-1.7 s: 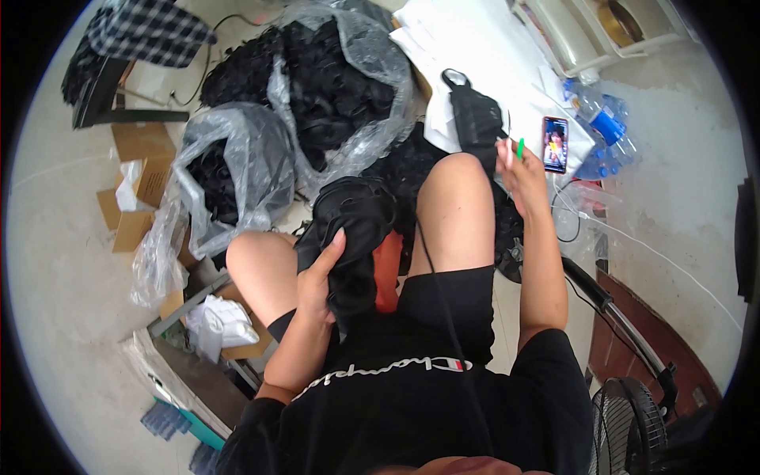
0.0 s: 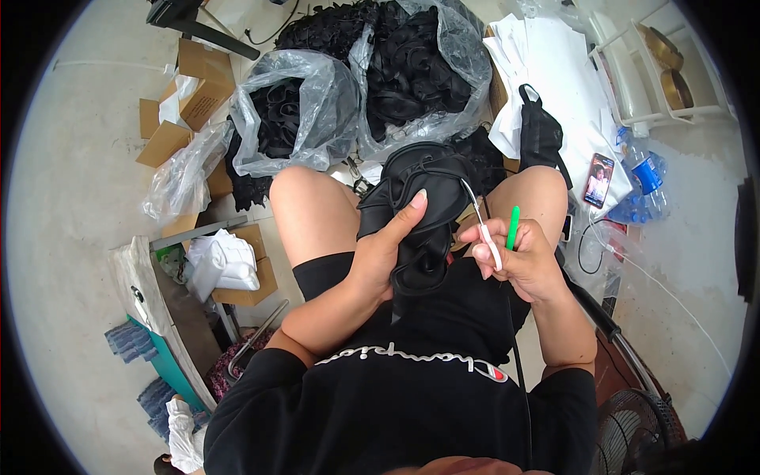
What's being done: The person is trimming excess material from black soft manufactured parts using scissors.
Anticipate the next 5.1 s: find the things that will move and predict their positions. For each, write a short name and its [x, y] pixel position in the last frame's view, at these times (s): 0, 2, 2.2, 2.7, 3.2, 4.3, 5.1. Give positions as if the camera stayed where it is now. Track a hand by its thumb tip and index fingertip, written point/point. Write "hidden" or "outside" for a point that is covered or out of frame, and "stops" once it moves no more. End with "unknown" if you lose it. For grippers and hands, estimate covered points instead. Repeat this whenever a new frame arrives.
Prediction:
black padded fabric parts: [422, 214] [413, 210] [411, 208] [412, 213] [409, 216] [385, 199] [418, 190]
small pink-handled scissors: [482, 226] [477, 230] [478, 232] [473, 235] [471, 245] [542, 167] [546, 130]
green-handled awl: [513, 228] [508, 228] [509, 229] [506, 232] [504, 236] [546, 161] [557, 133]
left hand: [418, 194]/[440, 198] [406, 199]/[425, 200] [407, 201]/[427, 200] [409, 209]/[423, 199] [415, 224]/[419, 196] [344, 186]/[382, 186] [357, 193]/[389, 186]
right hand: [475, 248]/[465, 238] [475, 254]/[461, 247] [476, 260]/[462, 250] [473, 263]/[458, 253] [471, 275]/[458, 262] [541, 163]/[548, 170] [563, 115]/[537, 126]

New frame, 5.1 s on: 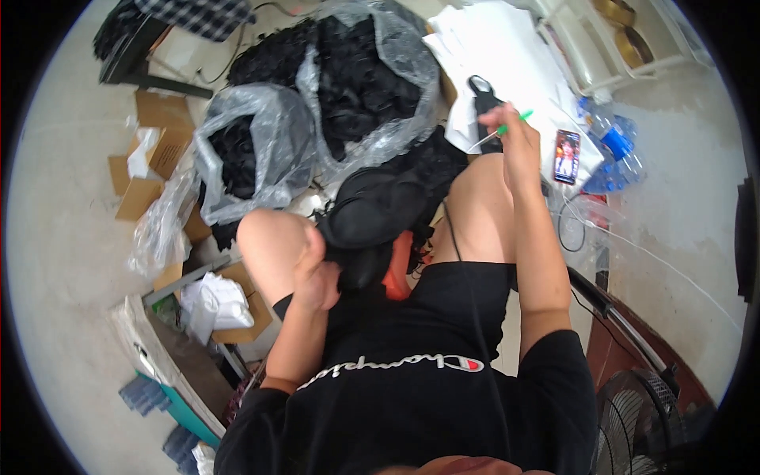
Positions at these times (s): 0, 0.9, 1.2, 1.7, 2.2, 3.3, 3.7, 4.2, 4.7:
black padded fabric parts: [370, 216] [360, 243] [358, 238] [353, 229] [382, 227] [367, 283] [334, 267] [365, 235] [357, 204]
green-handled awl: [508, 126] [421, 287] [430, 276] [398, 286] [512, 186] [447, 236] [445, 241] [462, 238] [504, 129]
left hand: [311, 232]/[343, 217] [348, 258]/[358, 241] [352, 263]/[356, 248] [353, 258]/[355, 253] [327, 248]/[338, 230] [318, 258]/[348, 207] [280, 229]/[337, 199] [322, 228]/[393, 212] [386, 216]/[387, 192]
right hand: [511, 107]/[486, 123] [375, 282]/[377, 270] [378, 282]/[380, 270] [373, 273]/[375, 263] [474, 167]/[459, 162] [403, 200]/[434, 206] [386, 222]/[421, 225] [410, 216]/[435, 224] [506, 129]/[513, 127]

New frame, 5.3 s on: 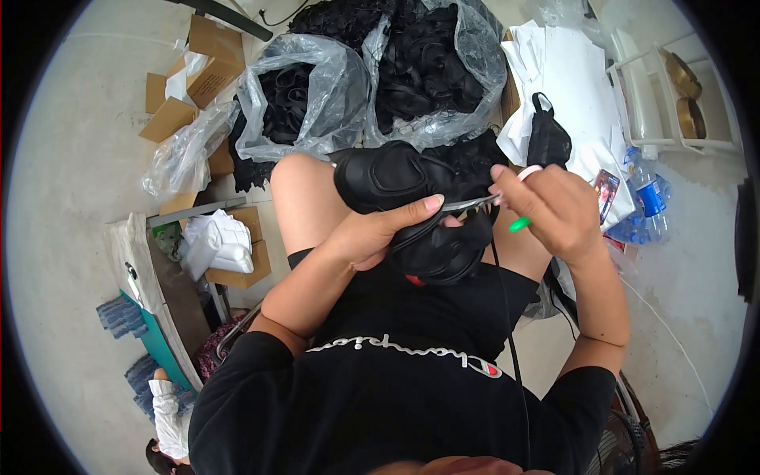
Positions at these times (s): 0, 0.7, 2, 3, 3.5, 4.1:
black padded fabric parts: [410, 199] [407, 267] [394, 218] [379, 196] [343, 160] [358, 167]
small pink-handled scissors: [493, 197] [485, 252] [457, 220] [448, 214] [548, 156] [563, 133]
green-handled awl: [519, 224] [500, 288] [471, 215] [462, 196] [555, 170] [569, 137]
left hand: [438, 197]/[451, 190] [425, 241]/[438, 256] [413, 209]/[429, 198] [407, 225]/[413, 168] [385, 211]/[353, 126] [370, 214]/[336, 120]
right hand: [515, 194]/[505, 170] [502, 236]/[481, 229] [435, 239]/[452, 214] [433, 225]/[445, 196] [506, 155]/[525, 154] [550, 136]/[556, 136]

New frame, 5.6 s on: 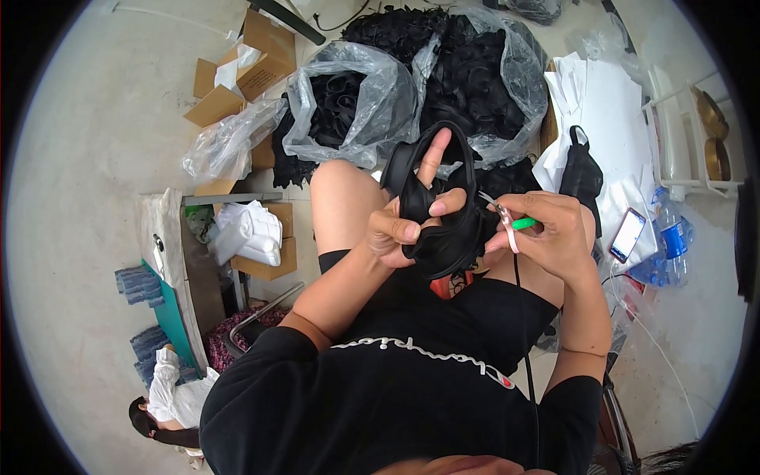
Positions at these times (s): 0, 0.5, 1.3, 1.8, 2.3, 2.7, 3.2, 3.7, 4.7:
black padded fabric parts: [433, 208] [444, 243] [470, 217] [458, 209] [448, 229] [447, 235] [451, 232] [451, 229] [456, 229]
small pink-handled scissors: [503, 217] [481, 236] [528, 216] [499, 224] [482, 234] [484, 233] [483, 232] [481, 231] [486, 235]
green-handled awl: [522, 223] [503, 242] [555, 227] [526, 237] [511, 258] [509, 258] [507, 256] [503, 256] [509, 259]
left hand: [419, 238]/[447, 136] [415, 232]/[473, 164] [421, 180]/[460, 199] [459, 216]/[462, 197] [443, 217]/[447, 205] [441, 213]/[448, 203] [441, 214]/[451, 203] [442, 216]/[451, 206] [453, 220]/[460, 212]
right hand: [500, 236]/[499, 204] [499, 249]/[492, 231] [500, 209]/[513, 191] [486, 218]/[494, 195] [481, 248]/[484, 221] [482, 245]/[484, 219] [482, 241]/[486, 215] [483, 239]/[485, 213] [483, 245]/[489, 220]

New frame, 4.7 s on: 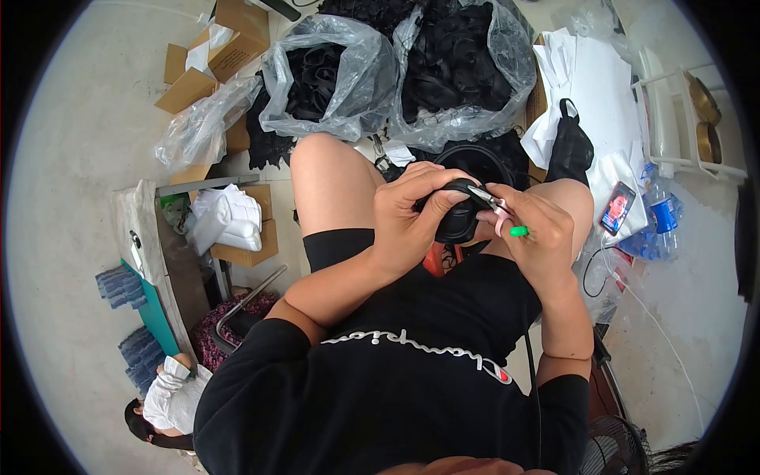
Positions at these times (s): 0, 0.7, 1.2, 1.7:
small pink-handled scissors: [494, 205] [501, 207] [507, 208] [511, 208]
green-handled awl: [519, 232] [525, 233] [529, 236] [540, 237]
right hand: [489, 217]/[497, 189] [497, 217]/[505, 189] [503, 219]/[512, 191] [519, 223]/[523, 194]

